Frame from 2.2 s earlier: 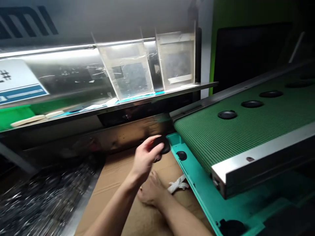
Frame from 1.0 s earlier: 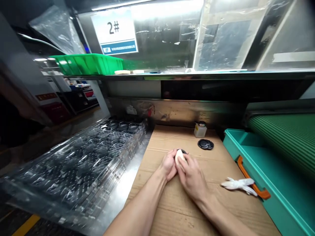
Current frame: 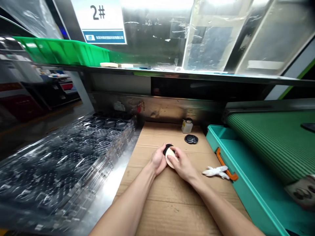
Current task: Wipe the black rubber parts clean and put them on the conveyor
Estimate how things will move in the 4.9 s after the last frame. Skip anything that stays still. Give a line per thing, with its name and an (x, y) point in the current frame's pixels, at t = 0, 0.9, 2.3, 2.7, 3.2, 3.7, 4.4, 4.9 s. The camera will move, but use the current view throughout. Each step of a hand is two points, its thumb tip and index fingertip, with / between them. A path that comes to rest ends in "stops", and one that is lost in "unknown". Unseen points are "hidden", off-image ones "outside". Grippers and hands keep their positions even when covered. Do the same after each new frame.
black round rubber part: (168, 149) (171, 151) (167, 147) (169, 152) (172, 151) (172, 152) (168, 149) (181, 152)
white round sponge pad: (170, 157) (176, 148) (186, 145) (173, 154) (179, 155) (177, 159) (183, 150) (183, 151)
left hand: (167, 144)/(173, 143) (168, 145)/(174, 145) (162, 143)/(170, 142) (168, 145)/(175, 145) (170, 145)/(176, 145) (171, 145)/(178, 146) (166, 142)/(172, 144) (187, 157)/(177, 139)
right hand: (172, 155)/(171, 147) (174, 150)/(174, 143) (189, 142)/(189, 138) (176, 151)/(175, 146) (177, 152)/(175, 151) (178, 153)/(174, 153) (186, 147)/(185, 146) (186, 148)/(184, 146)

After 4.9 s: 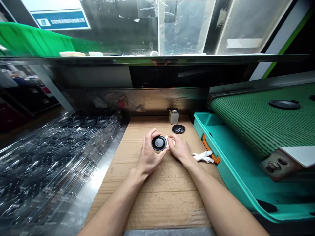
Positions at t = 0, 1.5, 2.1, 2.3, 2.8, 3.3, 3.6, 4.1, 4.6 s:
black round rubber part: (159, 143) hidden hidden (138, 133) stops
black round rubber part: (284, 104) (284, 104) (265, 102) (173, 125) (151, 143) (153, 144) (154, 142) (149, 141) (151, 141)
white round sponge pad: (167, 142) (168, 138) (166, 141) (165, 142) (155, 136) (157, 136) (151, 145) (155, 143) (153, 142)
left hand: (165, 147)/(155, 131) (201, 105)/(197, 98) (280, 102)/(259, 98) (183, 120)/(178, 122) (149, 138)/(156, 134) (151, 138)/(158, 135) (150, 138)/(157, 135) (147, 137)/(154, 134) (147, 137)/(155, 135)
right hand: (169, 139)/(169, 137) (170, 138)/(170, 138) (169, 141)/(169, 137) (166, 146)/(166, 140) (152, 146)/(150, 141) (153, 145)/(152, 140) (153, 146)/(152, 140) (155, 146)/(155, 135) (154, 151)/(152, 147)

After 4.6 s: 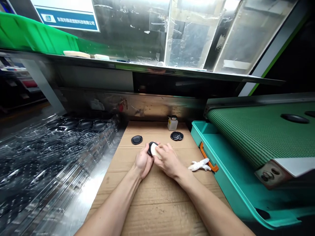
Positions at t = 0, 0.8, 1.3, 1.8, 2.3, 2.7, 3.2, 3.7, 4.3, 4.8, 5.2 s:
black round rubber part: (152, 148) (150, 153) (153, 151) (148, 149) (155, 154) (147, 159) (134, 175) stops
black round rubber part: (176, 136) (176, 136) (176, 136) (176, 136) (176, 136) (176, 136) (176, 136) (173, 126) (150, 149) (153, 143) (143, 145)
white round sponge pad: (155, 149) (155, 150) (157, 149) (164, 151) (161, 148) (166, 149) (165, 149) (164, 149) (163, 141) (163, 143) (154, 150)
left hand: (148, 144)/(156, 143) (151, 145)/(158, 142) (152, 146)/(159, 143) (143, 144)/(153, 143) (151, 144)/(159, 145) (153, 159)/(152, 150) (169, 145)/(166, 137) (184, 133)/(183, 124) (152, 138)/(160, 145) (151, 139)/(156, 142) (148, 137)/(151, 143)
right hand: (155, 159)/(153, 155) (157, 154)/(156, 146) (160, 151)/(158, 143) (166, 150)/(165, 146) (166, 145)/(165, 143) (169, 146)/(168, 147) (164, 153)/(167, 148) (165, 154)/(167, 148) (164, 147)/(164, 138) (161, 149)/(161, 139) (150, 161)/(150, 147)

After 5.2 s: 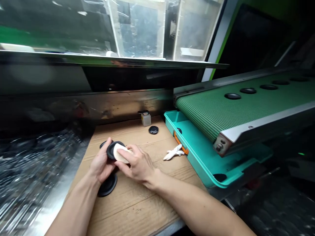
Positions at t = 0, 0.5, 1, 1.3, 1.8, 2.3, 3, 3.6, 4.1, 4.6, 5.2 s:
black round rubber part: (114, 150) (121, 145) (128, 147) (126, 148) (132, 147) (127, 149) (132, 151) (132, 148) (129, 148) (124, 148) (127, 150)
white round sponge pad: (122, 153) (129, 145) (131, 138) (129, 142) (141, 134) (133, 148) (135, 147) (128, 153) (128, 151) (146, 139) (130, 155)
left hand: (114, 141)/(119, 146) (120, 142)/(127, 138) (122, 145)/(130, 139) (123, 145)/(132, 140) (122, 145)/(130, 142) (119, 144)/(126, 140) (126, 145)/(133, 141) (124, 145)/(132, 141) (123, 145)/(132, 142) (115, 145)/(125, 141) (121, 144)/(130, 141)
right hand: (117, 166)/(117, 151) (128, 153)/(129, 140) (126, 152)/(125, 142) (125, 152)/(125, 143) (136, 139)/(140, 131) (130, 157)/(130, 145) (133, 147)/(131, 145) (130, 147)/(132, 143) (130, 146)/(133, 141) (145, 137)/(147, 135) (127, 153)/(126, 151)

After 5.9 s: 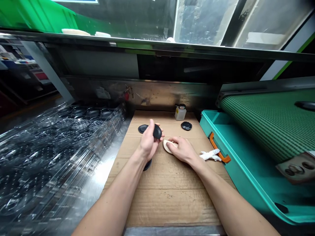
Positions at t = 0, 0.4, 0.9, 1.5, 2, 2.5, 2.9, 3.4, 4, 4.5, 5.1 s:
black round rubber part: (157, 132) (163, 134) (164, 136) (157, 136) (155, 135) (159, 136) (161, 136) (162, 135) (161, 136) (159, 136) (164, 140)
white cloth rag: (210, 155) (210, 155) (195, 162) (191, 104) (183, 101) (154, 138) (158, 136) (158, 136) (175, 125) (166, 133) (164, 133)
left hand: (154, 123)/(159, 125) (175, 139)/(163, 126) (176, 141)/(165, 129) (149, 122)/(163, 130) (145, 124)/(160, 129) (156, 129)/(166, 127) (160, 131)/(165, 132) (160, 131)/(166, 132) (159, 130)/(167, 130) (157, 129)/(167, 129) (161, 131)/(164, 134)
right hand: (168, 144)/(167, 144) (194, 142)/(197, 137) (197, 165)/(192, 159) (191, 103)/(189, 102) (184, 102)/(182, 102) (159, 141)/(155, 139) (163, 140)/(159, 140) (162, 140)/(158, 141) (178, 128)/(173, 127) (170, 133)/(168, 133) (167, 137)/(164, 138)

